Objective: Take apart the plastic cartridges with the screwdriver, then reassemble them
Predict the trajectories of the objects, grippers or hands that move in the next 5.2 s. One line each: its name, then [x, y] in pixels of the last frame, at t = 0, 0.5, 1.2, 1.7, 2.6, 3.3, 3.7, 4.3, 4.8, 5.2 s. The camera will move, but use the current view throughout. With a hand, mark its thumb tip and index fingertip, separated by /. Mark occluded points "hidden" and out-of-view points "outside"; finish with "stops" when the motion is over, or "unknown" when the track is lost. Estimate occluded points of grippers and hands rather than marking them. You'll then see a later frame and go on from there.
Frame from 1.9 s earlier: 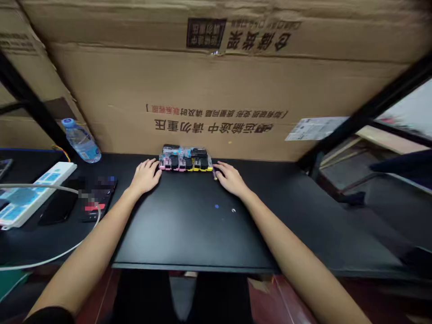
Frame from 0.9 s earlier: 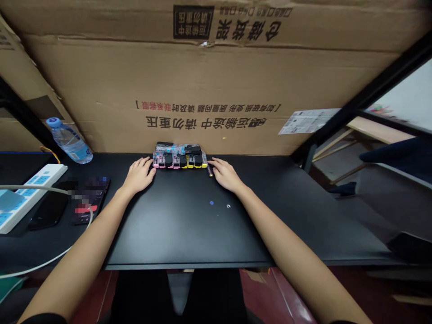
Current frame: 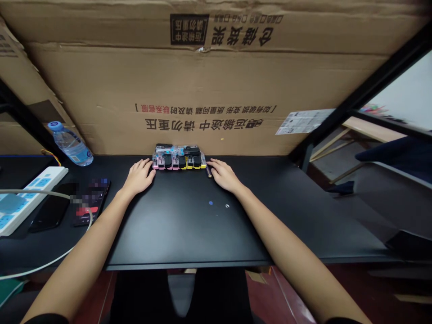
black and clear cartridge: [165, 148] [165, 148] [165, 148] [165, 148] [165, 148] [165, 148] [165, 148] [164, 149] [165, 151] [186, 173]
left hand: [153, 170]/[153, 162] [153, 170]/[153, 162] [153, 170]/[153, 162] [154, 170]/[153, 162] [141, 158]/[144, 154] [147, 168]/[146, 160] [145, 164]/[146, 154] [158, 145]/[155, 147] [154, 145]/[154, 145] [177, 168]/[177, 163]

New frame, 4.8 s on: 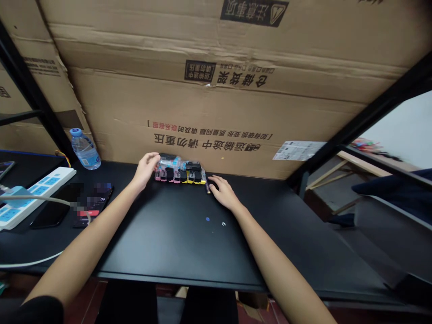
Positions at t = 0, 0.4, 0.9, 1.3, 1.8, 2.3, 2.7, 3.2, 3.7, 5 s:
black and clear cartridge with red part: hidden hidden [182, 190] [180, 188] [178, 187] [180, 194] [177, 186] [170, 174] [179, 192] [186, 198]
black and clear cartridge: [169, 163] [186, 186] [192, 212] [191, 213] [198, 196] [196, 191] [195, 192] [199, 187] [198, 185] hidden
black and clear cartridge: hidden hidden hidden hidden hidden hidden hidden [174, 190] hidden [158, 181]
left hand: [159, 157]/[159, 156] [179, 180]/[179, 175] [177, 183]/[177, 180] [174, 179]/[174, 177] [172, 176]/[171, 175] [176, 183]/[173, 184] [172, 177]/[169, 177] [162, 166]/[160, 167] [173, 178]/[171, 177] [184, 189]/[186, 184]
right hand: [212, 183]/[208, 177] [197, 182]/[192, 180] [194, 187]/[192, 186] [188, 207]/[189, 189] [198, 191]/[200, 188] [202, 184]/[200, 186] [194, 195]/[200, 205] [184, 203]/[179, 198] [196, 191]/[195, 195] [187, 190]/[193, 197]

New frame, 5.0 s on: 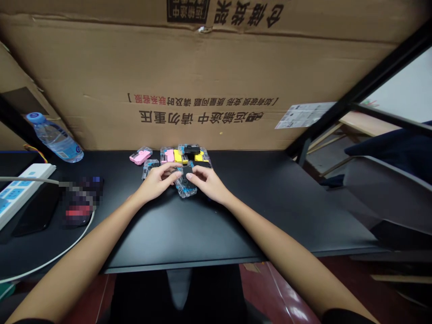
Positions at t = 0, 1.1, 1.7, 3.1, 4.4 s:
black and clear cartridge with red part: [185, 183] [181, 178] [177, 180] [185, 172] [183, 188]
left hand: [181, 174]/[183, 167] [176, 166]/[178, 170] [183, 176]/[182, 166] [183, 181]/[179, 170] [194, 200]/[189, 193]
right hand: [186, 174]/[193, 180] [192, 172]/[190, 169] [186, 180]/[182, 169] [187, 180]/[183, 161] [216, 165]/[214, 159]

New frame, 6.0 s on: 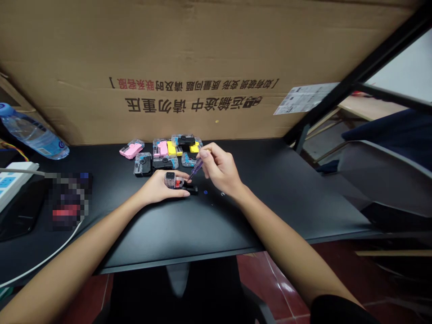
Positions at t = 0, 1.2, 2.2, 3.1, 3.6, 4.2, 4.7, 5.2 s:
purple screwdriver: [198, 166] [200, 166] [197, 167] [195, 169] [199, 169] [197, 171] [196, 172] [195, 189]
right hand: [200, 150]/[198, 159] [199, 148]/[204, 161] [198, 145]/[198, 161] [198, 145]/[198, 163] [202, 148]/[200, 165] [199, 153]/[198, 169] [191, 159]/[191, 178] [181, 182]/[193, 197]

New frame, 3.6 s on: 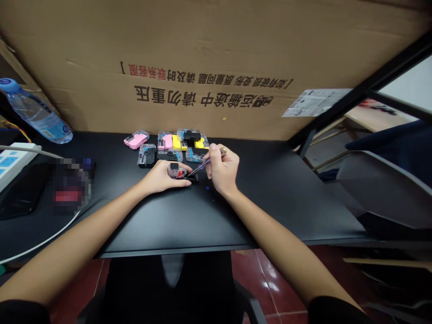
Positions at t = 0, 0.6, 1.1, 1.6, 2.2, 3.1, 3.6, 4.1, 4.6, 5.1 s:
purple screwdriver: [205, 163] [204, 165] [203, 166] [200, 182] [213, 161] [210, 161] [220, 156] [195, 162] [195, 174] [189, 176]
black and clear cartridge with red part: [180, 172] [181, 172] [180, 172] [179, 172] [181, 173] [181, 169] [175, 162] [164, 152] stops
left hand: [191, 184]/[191, 173] [192, 184]/[192, 173] [191, 185]/[191, 173] [190, 184]/[191, 174] [191, 184]/[191, 172] [191, 179]/[192, 167] [186, 163]/[190, 162] [169, 144]/[173, 144] [171, 144]/[173, 146] [173, 146]/[176, 147]
right hand: [212, 141]/[207, 160] [208, 146]/[204, 164] [199, 152]/[197, 172] [187, 174]/[196, 191] [210, 147]/[205, 167] [204, 150]/[201, 169] [220, 142]/[210, 161] [189, 169]/[187, 170] [183, 183]/[187, 183] [180, 178]/[181, 181]

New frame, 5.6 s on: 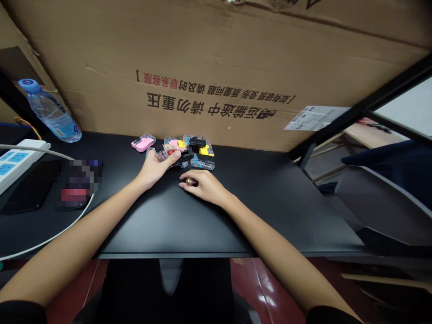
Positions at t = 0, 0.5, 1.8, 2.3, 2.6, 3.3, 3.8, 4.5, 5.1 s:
purple screwdriver: [190, 181] [224, 167] [212, 161] [219, 152] [209, 154] [204, 177] stops
black and clear cartridge with red part: [173, 157] [172, 158] [182, 175] [183, 176] [185, 177] [184, 179] [184, 178] [187, 174] [187, 173]
yellow and clear cartridge: [207, 150] [207, 150] [207, 150] [209, 150] [196, 149] stops
small black ring: [202, 181] [217, 178] hidden hidden hidden [229, 164] stops
left hand: [183, 151]/[183, 151] [185, 154]/[185, 154] [194, 182]/[194, 180] [195, 182]/[194, 181] [195, 184]/[195, 181] [193, 193]/[189, 184] [193, 191]/[193, 178] [186, 183]/[181, 181] [186, 182]/[181, 179]
right hand: [181, 185]/[179, 181] [216, 178]/[217, 174] [205, 162]/[207, 158] [219, 154]/[214, 150] [213, 157]/[202, 148] [193, 179]/[187, 179] [194, 179]/[192, 184] [196, 175]/[192, 179] [196, 183]/[193, 182]

